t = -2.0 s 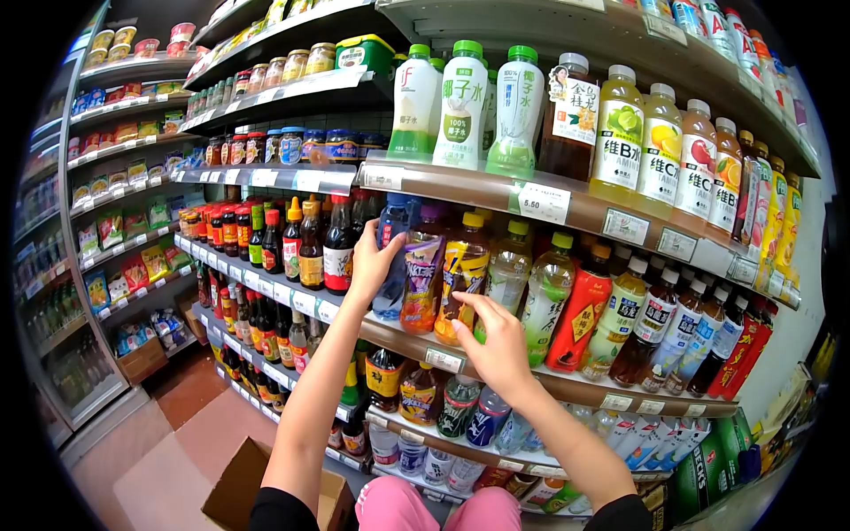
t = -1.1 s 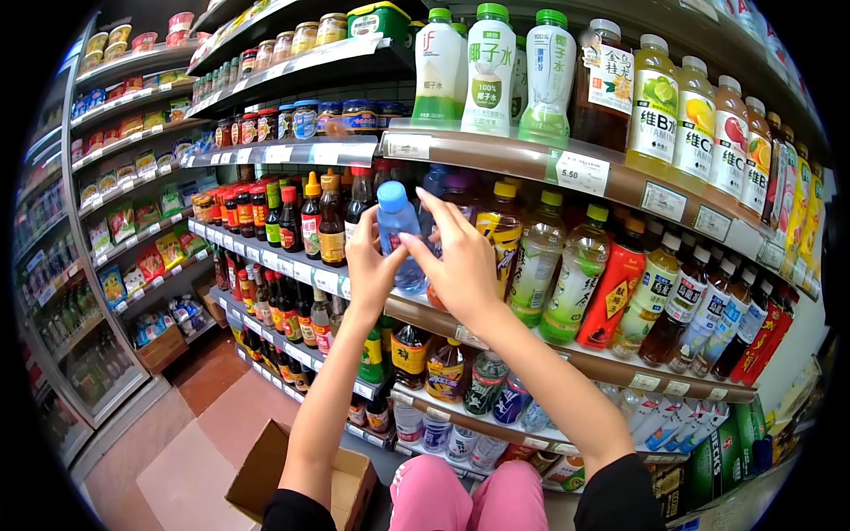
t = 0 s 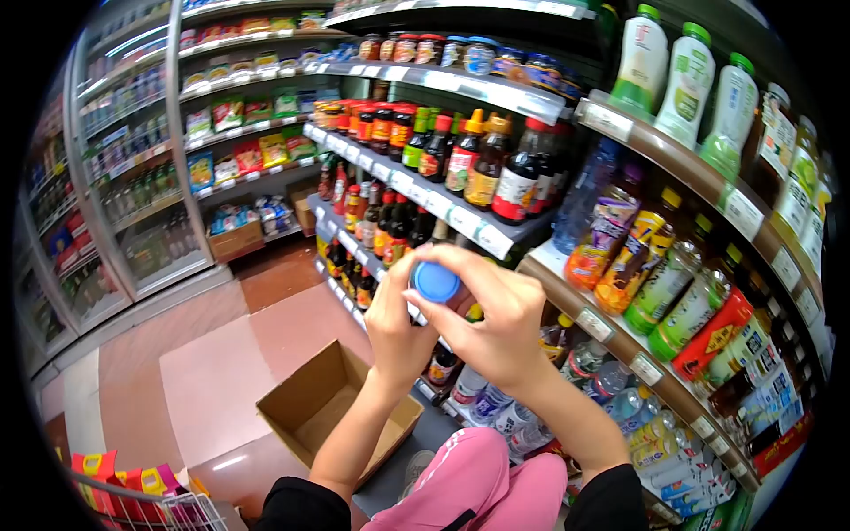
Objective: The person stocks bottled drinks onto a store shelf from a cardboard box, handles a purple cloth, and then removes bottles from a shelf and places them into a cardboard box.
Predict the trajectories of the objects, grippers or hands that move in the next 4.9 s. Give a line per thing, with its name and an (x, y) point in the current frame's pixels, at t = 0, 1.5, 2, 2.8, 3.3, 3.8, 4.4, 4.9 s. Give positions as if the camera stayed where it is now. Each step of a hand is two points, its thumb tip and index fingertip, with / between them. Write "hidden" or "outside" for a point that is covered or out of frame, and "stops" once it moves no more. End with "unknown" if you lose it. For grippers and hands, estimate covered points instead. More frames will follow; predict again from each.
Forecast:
clear water bottle with blue cap: (432, 292) (369, 423) (362, 433) (347, 440) (348, 415) (323, 396) stops
open cardboard box: (337, 414) (337, 414) (337, 414) (355, 412) (373, 398) stops
left hand: (440, 295)/(417, 255) (376, 423)/(364, 410) (367, 425)/(358, 425) (348, 430)/(336, 430) (348, 404)/(336, 401) (331, 389)/(318, 384) (382, 412)/(381, 410) (399, 512)/(390, 515)
right hand: (412, 294)/(425, 255) (368, 415)/(371, 403) (362, 419)/(360, 413) (431, 396)/(430, 397) (431, 395)/(432, 377) (414, 393)/(417, 378) (429, 397)/(428, 382) outside

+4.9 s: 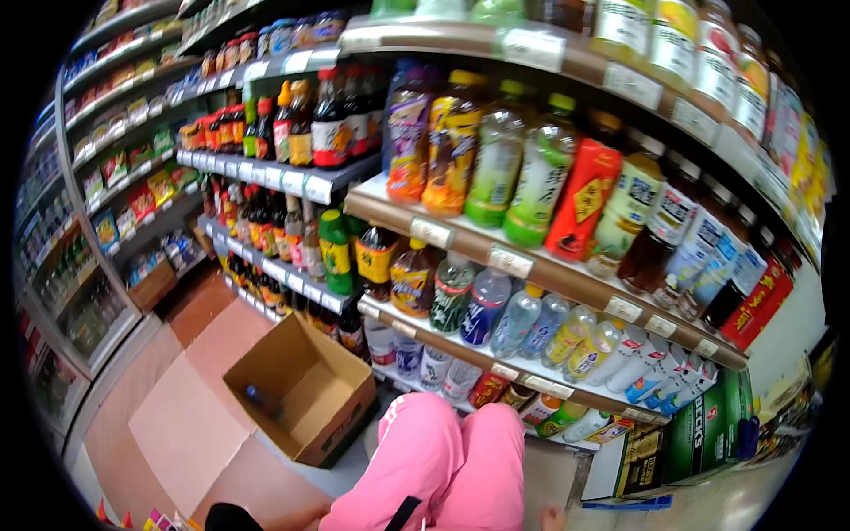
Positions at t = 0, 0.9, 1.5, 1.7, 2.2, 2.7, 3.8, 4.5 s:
clear water bottle with blue cap: (396, 113) (396, 113) (396, 113) (396, 113) (396, 113) (396, 113) (398, 125) (358, 128)
left hand: (356, 489)/(350, 494) (420, 338)/(417, 346) (345, 445)/(337, 447) (323, 445)/(320, 442) (383, 169)/(374, 146) (426, 145)/(397, 117) (407, 100)/(395, 91) (374, 131)/(352, 108)
right hand: (548, 493)/(543, 500) (491, 370)/(489, 383) (497, 475)/(505, 485) (514, 457)/(525, 461) (407, 297)/(403, 262) (410, 269)/(408, 238) (410, 271)/(407, 237) (343, 117)/(355, 80)

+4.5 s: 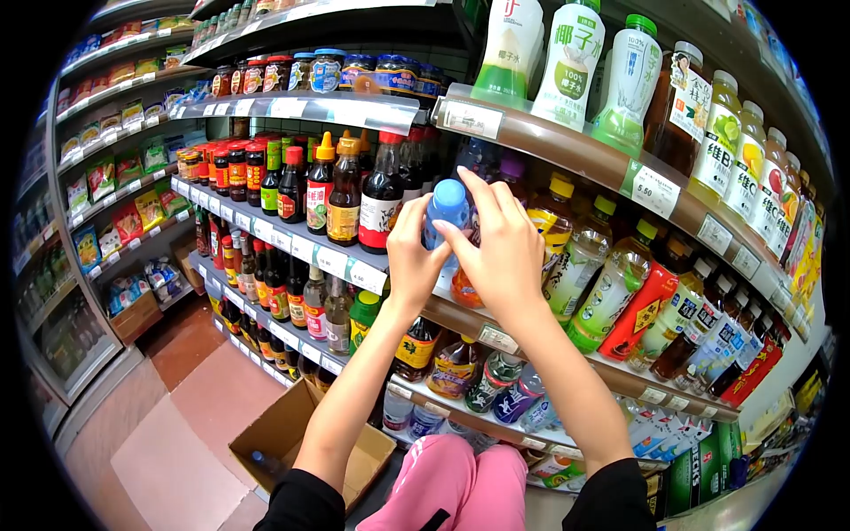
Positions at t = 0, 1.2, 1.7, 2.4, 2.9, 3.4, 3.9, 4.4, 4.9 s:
clear water bottle with blue cap: (445, 228) (325, 351) (310, 438) (303, 471) (283, 477) stops
left hand: (458, 231)/(435, 198) (339, 380)/(297, 336) (302, 435)/(294, 414) (296, 467)/(287, 456) (284, 474)/(272, 469) (284, 471)/(273, 466) (275, 468)/(270, 465) (308, 419)/(300, 415) (423, 258)/(421, 248)
right hand: (447, 226)/(467, 180) (293, 369)/(303, 340) (295, 428)/(302, 415) (297, 463)/(303, 453) (320, 473)/(324, 466) (322, 474)/(326, 466) (320, 477)/(324, 468) (325, 459)/(327, 450) (390, 419)/(388, 404)

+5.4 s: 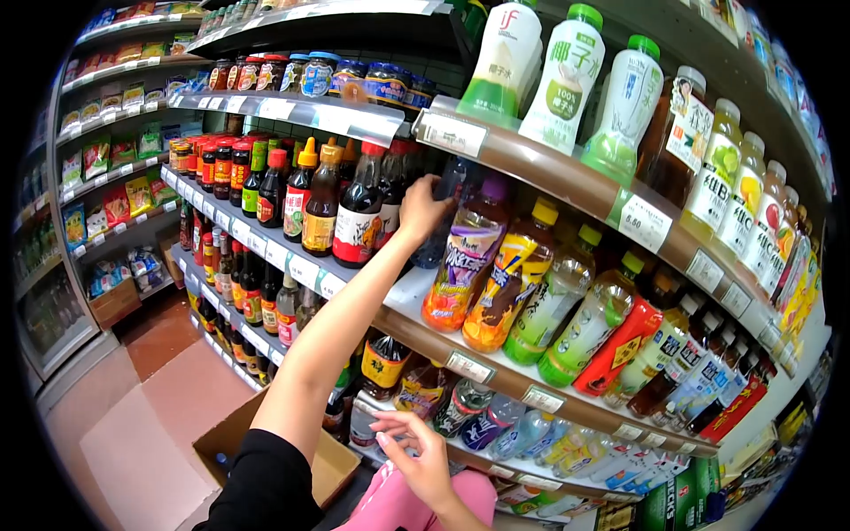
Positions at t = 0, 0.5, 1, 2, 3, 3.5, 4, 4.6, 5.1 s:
clear water bottle with blue cap: (445, 212) (448, 208) (430, 236) (415, 264) (276, 403) (272, 443) (279, 458) (281, 479) (269, 498)
left hand: (453, 199)/(438, 180) (455, 202)/(437, 183) (441, 231)/(421, 199) (405, 267)/(394, 236) (274, 418)/(247, 382) (273, 451)/(256, 431) (267, 462)/(259, 452) (275, 476)/(264, 468) (270, 499)/(258, 488)
right hand: (378, 437)/(378, 414) (371, 431)/(372, 408) (402, 354)/(407, 323) (398, 256)/(413, 239) (254, 424)/(258, 400) (257, 444)/(265, 430) (265, 458)/(271, 448) (274, 473)/(279, 462) (300, 487)/(304, 478)

